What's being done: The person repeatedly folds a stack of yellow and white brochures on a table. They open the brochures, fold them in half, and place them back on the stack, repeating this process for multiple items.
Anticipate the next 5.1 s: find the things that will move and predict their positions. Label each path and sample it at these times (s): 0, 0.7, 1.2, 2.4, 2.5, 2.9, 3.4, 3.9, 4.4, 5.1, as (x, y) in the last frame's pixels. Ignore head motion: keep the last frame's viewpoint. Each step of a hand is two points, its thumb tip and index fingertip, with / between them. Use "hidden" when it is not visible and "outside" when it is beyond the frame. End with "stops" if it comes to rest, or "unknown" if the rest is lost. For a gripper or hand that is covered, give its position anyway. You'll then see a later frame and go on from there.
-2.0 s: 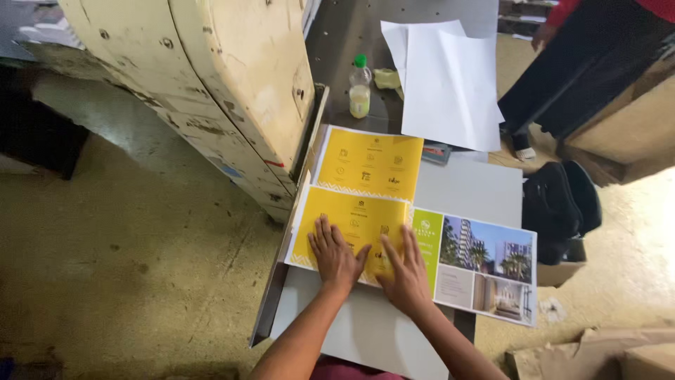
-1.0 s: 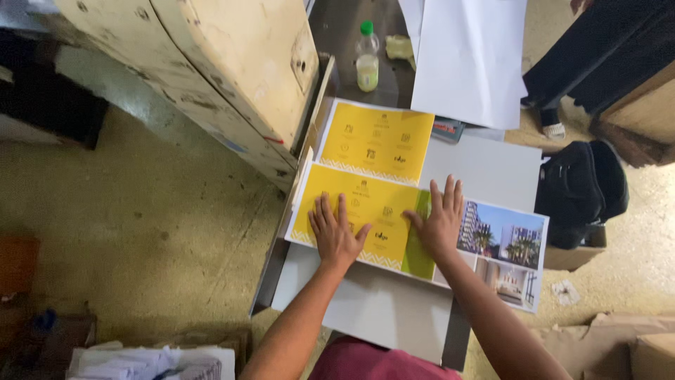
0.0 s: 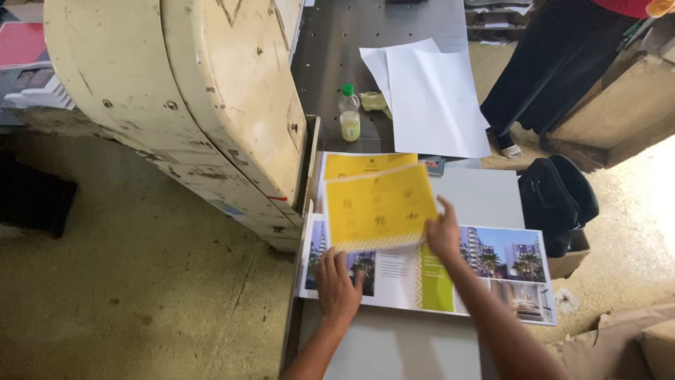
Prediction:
yellow and white brochure: (381, 207) (370, 186) stops
yellow and white brochure: (422, 269) (422, 269) (419, 269) (443, 268) (446, 268) (446, 267) (446, 266) (443, 267) (445, 268) (436, 268)
left hand: (360, 269)/(345, 253) (366, 281)/(352, 256) (514, 286)/(525, 269) (542, 265)/(517, 247) (539, 263)/(515, 245) (540, 261)/(514, 244) (543, 260)/(516, 239) (522, 254)/(526, 242) (543, 258)/(528, 246) (524, 260)/(529, 254)
right hand: (432, 222)/(439, 198) (429, 200)/(437, 200) (548, 320)/(552, 317) (530, 321)/(532, 323) (540, 318)/(534, 323) (537, 322)/(536, 325) (536, 322)/(535, 326) (534, 322)/(532, 326) (534, 322)/(533, 327) (535, 327)/(539, 325)

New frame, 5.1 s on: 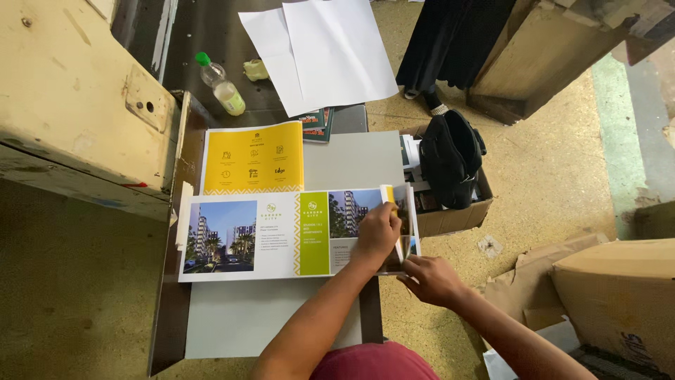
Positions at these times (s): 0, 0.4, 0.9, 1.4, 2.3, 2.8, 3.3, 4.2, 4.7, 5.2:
yellow and white brochure: (295, 233) (288, 236) (238, 235) (213, 237) (214, 234) (215, 235) (221, 237) (225, 236) (221, 240) (224, 242)
left hand: (392, 214)/(396, 208) (375, 217)/(372, 205) (222, 233)/(218, 224) (224, 244)/(211, 224) (267, 249)/(243, 216) (265, 258)/(245, 219) (240, 242)/(214, 216) (248, 249)/(220, 214) stops
right hand: (398, 276)/(403, 273) (389, 240)/(384, 222) (291, 245)/(289, 217) (270, 244)/(266, 222) (287, 247)/(303, 211) (281, 224)/(289, 172) (287, 235)/(289, 216) (288, 196)/(300, 195) (288, 235)/(297, 201) (300, 302)/(308, 245)

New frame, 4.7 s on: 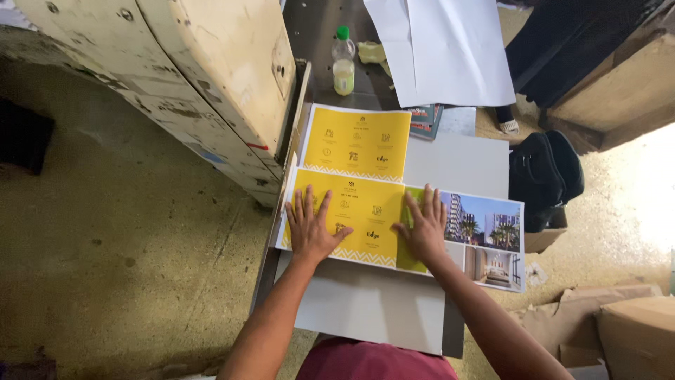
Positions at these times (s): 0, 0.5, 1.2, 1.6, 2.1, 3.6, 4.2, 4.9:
yellow and white brochure: (342, 218) (343, 219) (377, 138) (355, 143) stops
yellow and white brochure: (468, 239) (468, 239) (468, 239) (468, 239) (398, 234) (414, 231) stops
left hand: (354, 230)/(329, 191) (352, 229)/(330, 191) (328, 222)/(311, 206) (324, 226)/(310, 206) (455, 248)/(477, 230) (531, 236)/(502, 222) (524, 237)/(502, 219) (526, 241)/(509, 214)
right hand: (390, 226)/(406, 194) (389, 293)/(410, 240) (417, 167)/(430, 142) (389, 157)/(396, 167) (518, 291)/(525, 287) (509, 290)/(507, 292) (503, 291)/(508, 296) (504, 292)/(508, 298)

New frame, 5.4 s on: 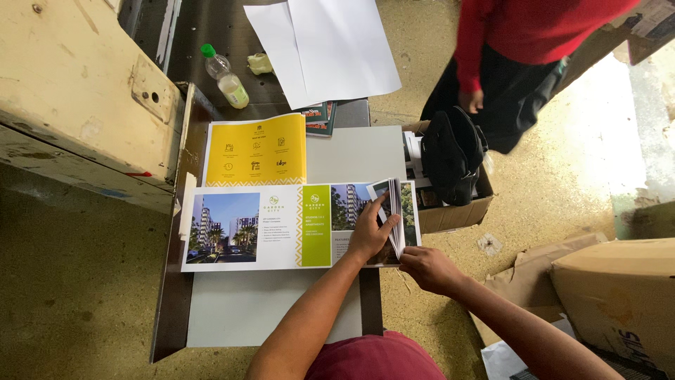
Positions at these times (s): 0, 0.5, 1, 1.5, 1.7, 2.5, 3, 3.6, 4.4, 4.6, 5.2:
yellow and white brochure: (299, 225) (298, 225) (297, 227) (254, 224) (251, 224) (242, 228) (244, 228) (247, 229) (245, 227) (252, 227) (246, 150)
left hand: (396, 212)/(387, 190) (385, 211)/(392, 197) (348, 213)/(349, 199) (214, 229)/(211, 214) (217, 232)/(211, 216) (257, 233)/(244, 207) (268, 232)/(249, 203) (269, 232)/(252, 204) (266, 233)/(246, 206) (232, 227)/(205, 211) (229, 235)/(207, 213)
right hand: (400, 265)/(405, 268) (401, 267)/(410, 271) (370, 229)/(367, 205) (281, 237)/(280, 215) (274, 234)/(270, 215) (274, 236)/(269, 216) (287, 260)/(298, 216) (295, 185)/(322, 167) (290, 257)/(312, 223) (302, 244)/(307, 235) (280, 161)/(299, 146)

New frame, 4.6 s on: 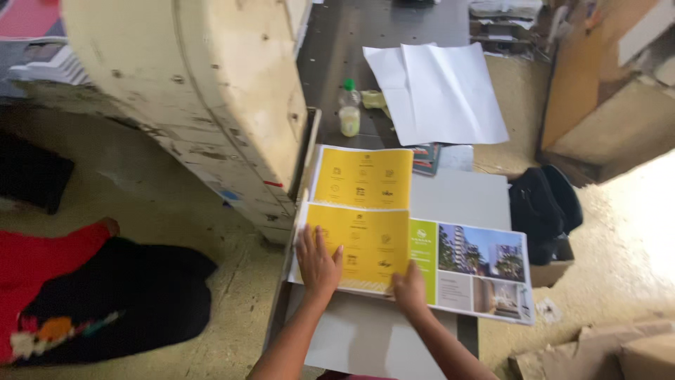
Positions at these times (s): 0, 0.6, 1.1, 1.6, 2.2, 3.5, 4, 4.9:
yellow and white brochure: (352, 249) (362, 176) stops
yellow and white brochure: (469, 269) (469, 269) (405, 264) (395, 260) (405, 260) (412, 259) (410, 259) (406, 259)
left hand: (340, 246)/(318, 226) (334, 253)/(316, 229) (389, 256)/(395, 235) (512, 271)/(526, 270) (517, 271)/(507, 254) (521, 261)/(493, 230) (528, 267)/(506, 241) (513, 261)/(495, 245)
right hand: (397, 275)/(400, 267) (395, 191)/(413, 181) (527, 289)/(535, 297) (523, 325)/(530, 313) (515, 320)/(521, 328) (514, 319)/(518, 323) stops

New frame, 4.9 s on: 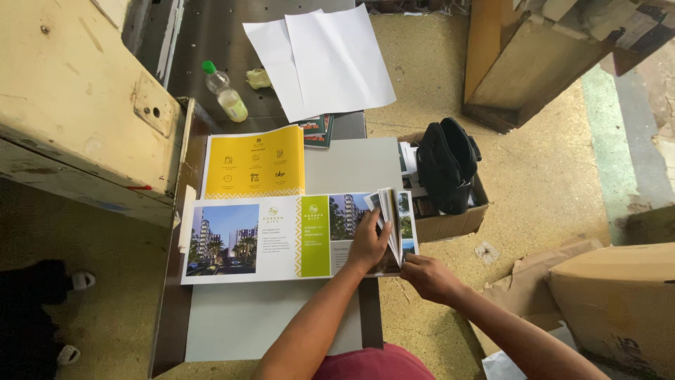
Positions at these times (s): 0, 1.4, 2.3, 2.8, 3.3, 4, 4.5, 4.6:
yellow and white brochure: (298, 236) (227, 241) (217, 237) (228, 237) (230, 237) (249, 217) (246, 165) (245, 162)
left hand: (390, 219)/(380, 206) (212, 245)/(213, 228) (266, 248)/(240, 216) (268, 250)/(245, 218) (271, 248)/(243, 215) (234, 240)/(205, 220) (231, 246)/(210, 226) (232, 245)/(213, 226)
right hand: (401, 274)/(404, 276) (278, 250)/(270, 230) (283, 275)/(281, 234) (295, 194)/(318, 173) (303, 266)/(319, 219) (312, 228)/(317, 210) (294, 178)/(307, 163) (284, 176)/(303, 170)

